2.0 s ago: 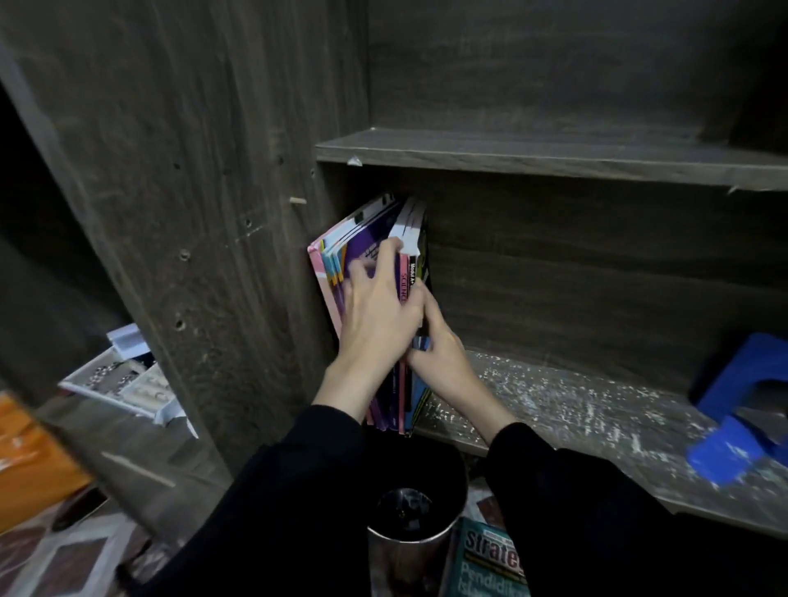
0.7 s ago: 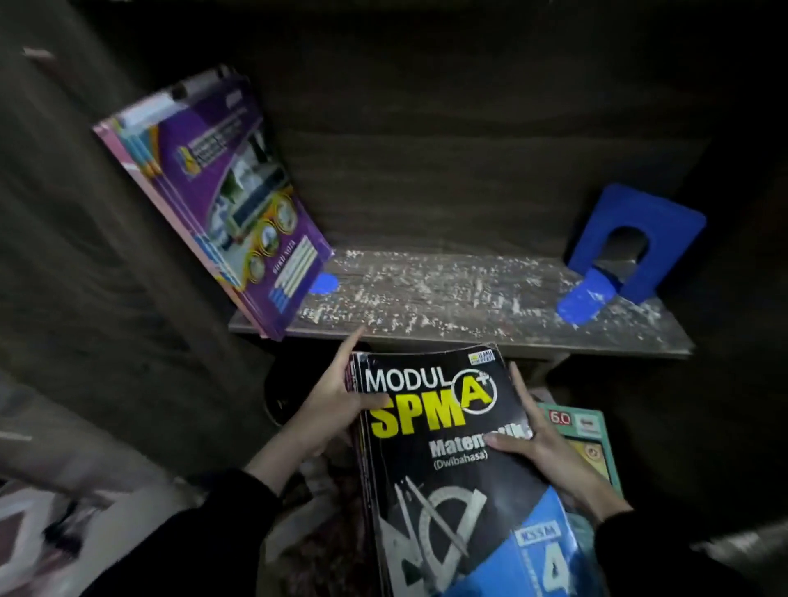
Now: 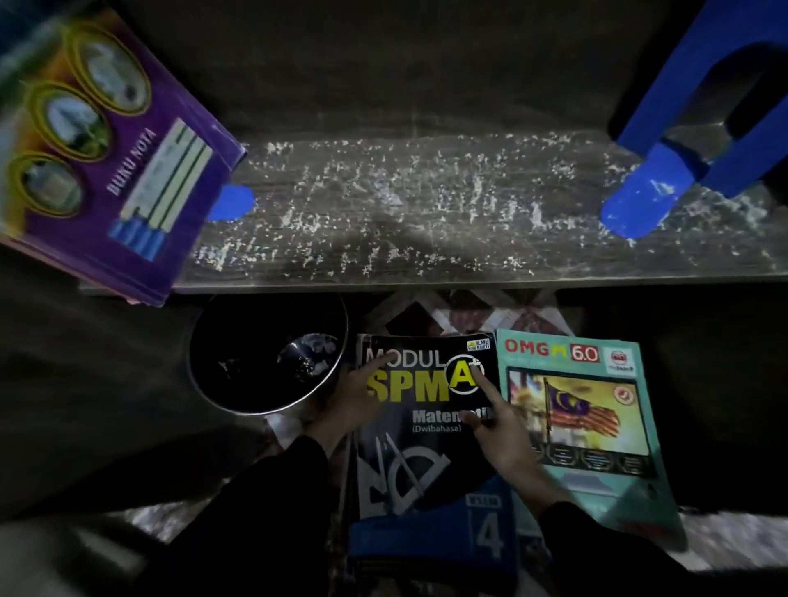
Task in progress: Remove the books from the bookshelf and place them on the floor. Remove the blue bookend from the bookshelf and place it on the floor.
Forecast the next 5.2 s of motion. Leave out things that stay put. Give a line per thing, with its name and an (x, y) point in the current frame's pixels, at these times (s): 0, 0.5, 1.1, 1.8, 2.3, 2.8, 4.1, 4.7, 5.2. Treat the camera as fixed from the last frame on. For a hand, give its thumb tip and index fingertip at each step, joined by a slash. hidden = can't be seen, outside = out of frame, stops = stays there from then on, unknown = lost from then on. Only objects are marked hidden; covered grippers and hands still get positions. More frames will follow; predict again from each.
stack of black Modul SPM workbooks: (430, 449) (422, 438) (429, 424) stops
stack of purple notebooks: (86, 135) (86, 135) (86, 135) (116, 66) (127, 47) (334, 254) (569, 429) (588, 430) (579, 422)
blue bookend: (702, 117) (702, 117) (702, 117) (702, 117) (702, 117) (702, 117) (702, 117) (702, 117) (681, 106)
left hand: (373, 404)/(392, 357) (361, 401)/(376, 353) (330, 347)/(343, 328) unknown
right hand: (468, 420)/(475, 365) (471, 417)/(468, 362) (376, 346)/(353, 326) outside outside (249, 89)/outside (631, 408)/(622, 351) (634, 369)/(630, 347) outside

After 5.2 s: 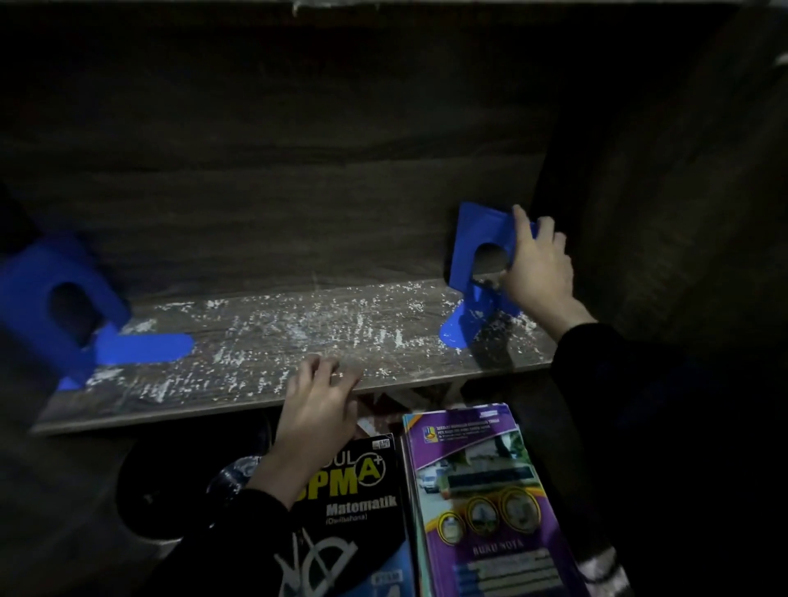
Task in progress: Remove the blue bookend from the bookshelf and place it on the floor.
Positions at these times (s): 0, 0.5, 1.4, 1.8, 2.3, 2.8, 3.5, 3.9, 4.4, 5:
blue bookend: (483, 265) (476, 262) (438, 267) (415, 270) (379, 255) (132, 570) outside outside outside outside
left hand: (355, 395)/(361, 357) (357, 397)/(362, 376) (354, 405)/(363, 375) (342, 389)/(355, 372) (286, 338)/(277, 312) (65, 487)/(84, 457) (118, 517)/(135, 487) (143, 505)/(158, 476) (157, 482)/(167, 451) (11, 321)/outside
right hand: (499, 270)/(519, 205) (509, 237)/(502, 209) (460, 277)/(439, 261) (447, 273)/(420, 266) (411, 230)/(394, 207) (149, 487)/(122, 488) outside/(188, 596) outside/(210, 567) (243, 458)/(228, 431) (246, 446)/(259, 362)

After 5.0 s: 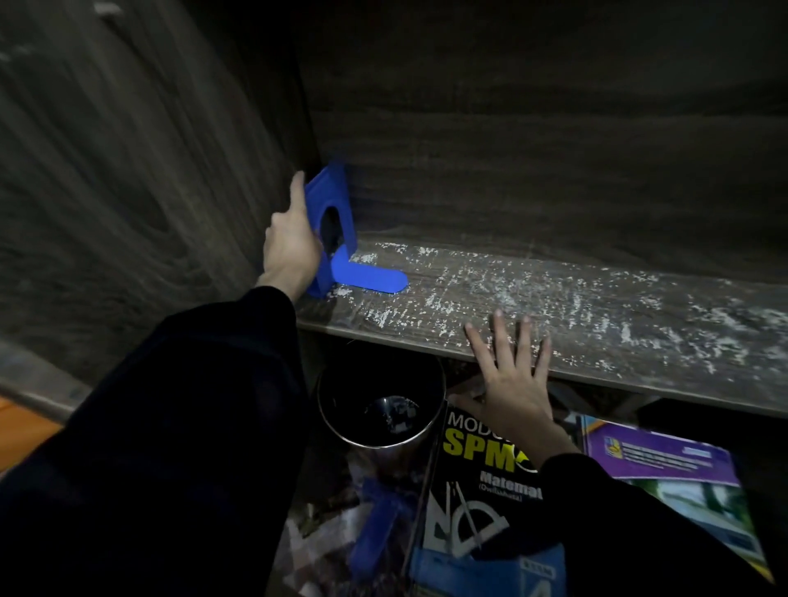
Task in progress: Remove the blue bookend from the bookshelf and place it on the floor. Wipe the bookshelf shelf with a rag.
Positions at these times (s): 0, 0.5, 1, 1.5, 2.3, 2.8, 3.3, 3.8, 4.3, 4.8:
blue bookend: (335, 236) (372, 231) (371, 216) (322, 476) (360, 556) (369, 553) (378, 549) hidden hidden hidden
left hand: (306, 231)/(295, 170) (340, 236)/(376, 163) (344, 221)/(363, 156) (287, 450)/(301, 402) (324, 548)/(309, 505) unknown
right hand: (445, 391)/(475, 316) (445, 396)/(473, 318) (445, 398)/(472, 318) (445, 405)/(467, 325) (444, 405)/(467, 322) (447, 406)/(467, 322) (445, 407)/(467, 319) (520, 350)/(515, 307) unknown

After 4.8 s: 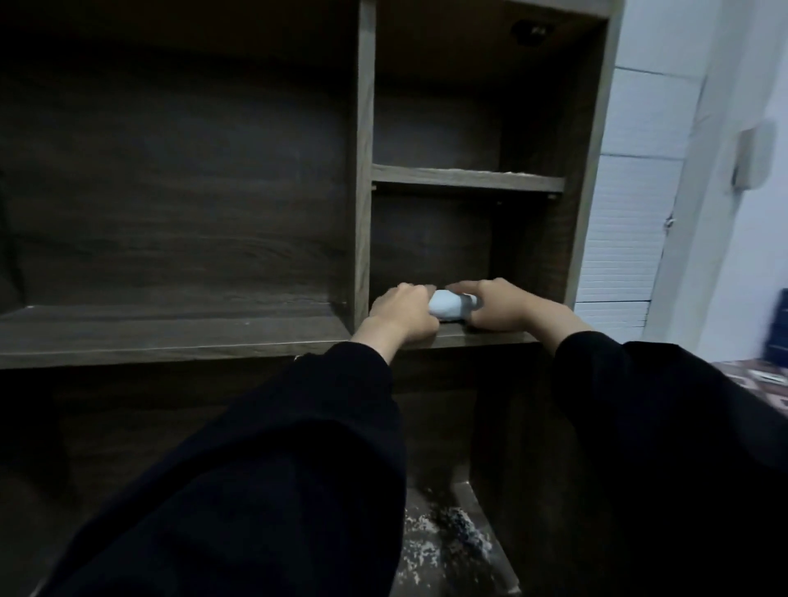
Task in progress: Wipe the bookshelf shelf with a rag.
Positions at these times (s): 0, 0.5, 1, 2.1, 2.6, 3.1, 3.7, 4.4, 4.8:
light blue rag: (451, 304) (408, 335) (244, 589) (193, 588) (255, 517) (270, 531) (224, 544) outside (165, 540)
left hand: (426, 318)/(432, 290) (365, 358)/(375, 314) outside/(186, 589) outside outside outside outside outside outside
right hand: (470, 314)/(447, 284) (440, 349)/(436, 310) outside/(240, 568) outside/(185, 571) (268, 556)/(252, 500) (239, 553)/(262, 513) (195, 568)/(209, 529) outside (163, 563)/(165, 525)

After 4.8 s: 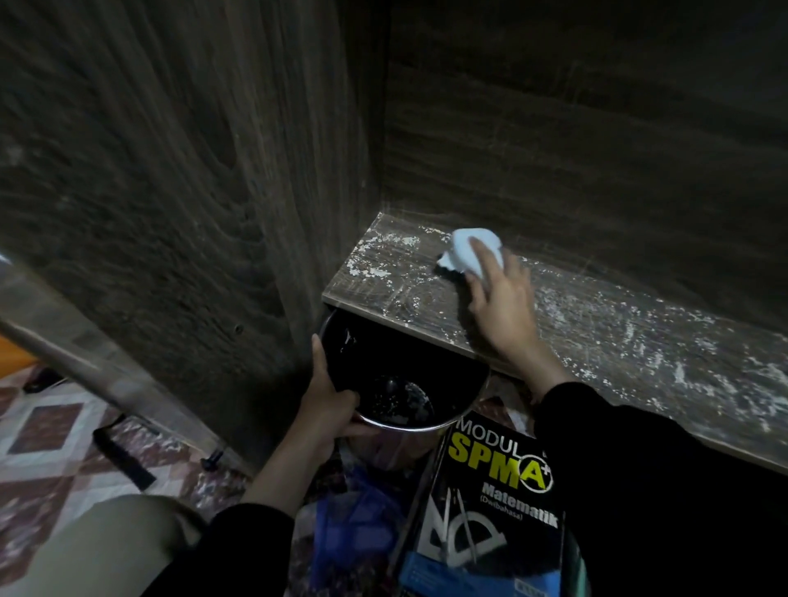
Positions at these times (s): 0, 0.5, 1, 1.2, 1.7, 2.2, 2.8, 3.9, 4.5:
light blue rag: (473, 252) (439, 238) (382, 236) (373, 251) (377, 305) (402, 234) (373, 244) (353, 291) (481, 289)
round metal bin with black interior: (401, 382) (388, 374) (396, 369) (393, 364) (394, 366) (390, 364) (388, 365) (384, 367) (396, 369)
left hand: (360, 401)/(313, 332) (355, 394)/(313, 322) (356, 390)/(320, 318) (353, 389)/(312, 313) (356, 385)/(308, 311) (353, 384)/(306, 308) (351, 389)/(314, 315) (353, 383)/(314, 309) (355, 384)/(312, 318)
right hand: (472, 272)/(476, 238) (411, 244)/(426, 218) (385, 255)/(367, 228) (393, 268)/(355, 247) (407, 313)/(361, 308) (421, 244)/(395, 214) (386, 259)/(360, 226) (379, 312)/(332, 292) (482, 312)/(482, 271)

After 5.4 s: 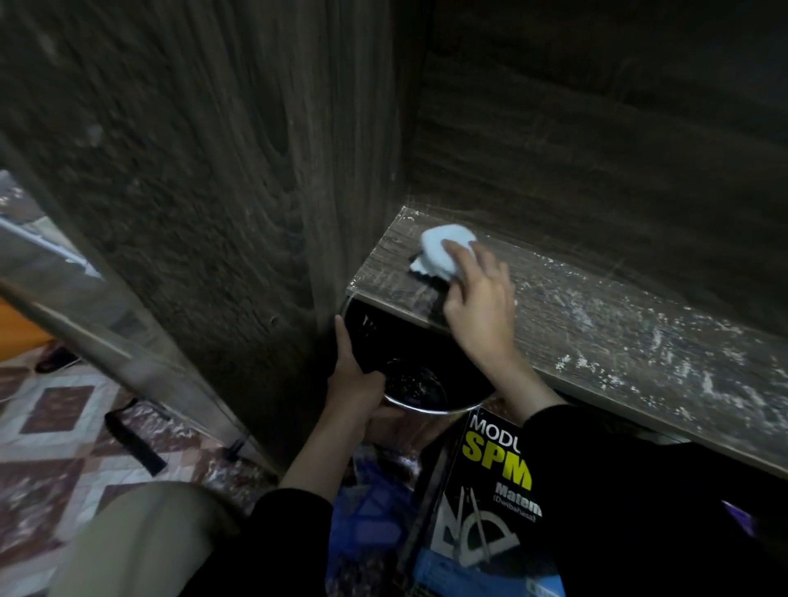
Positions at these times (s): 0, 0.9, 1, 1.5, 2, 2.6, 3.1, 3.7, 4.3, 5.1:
light blue rag: (446, 251) (405, 221) (400, 231) (402, 310) (394, 291) (398, 307) (424, 281) (482, 253) (426, 246) (433, 309)
round metal bin with black interior: (415, 367) (418, 366) (416, 365) (425, 366) (405, 379) (413, 375) (419, 367) (424, 363) (421, 365) (431, 383)
left hand: (376, 381)/(333, 307) (374, 382)/(337, 306) (378, 377)/(339, 300) (380, 378)/(344, 302) (377, 377)/(342, 303) (372, 379)/(337, 308) (380, 379)/(342, 302) (378, 377)/(339, 309) (379, 374)/(338, 308) (409, 373)/(363, 308)
right hand: (459, 285)/(450, 240) (414, 233)/(403, 197) (410, 241)/(398, 206) (432, 314)/(381, 308) (387, 316)/(378, 323) (413, 327)/(385, 318) (375, 282)/(373, 273) (491, 265)/(482, 231) (438, 260)/(412, 232) (456, 328)/(428, 295)

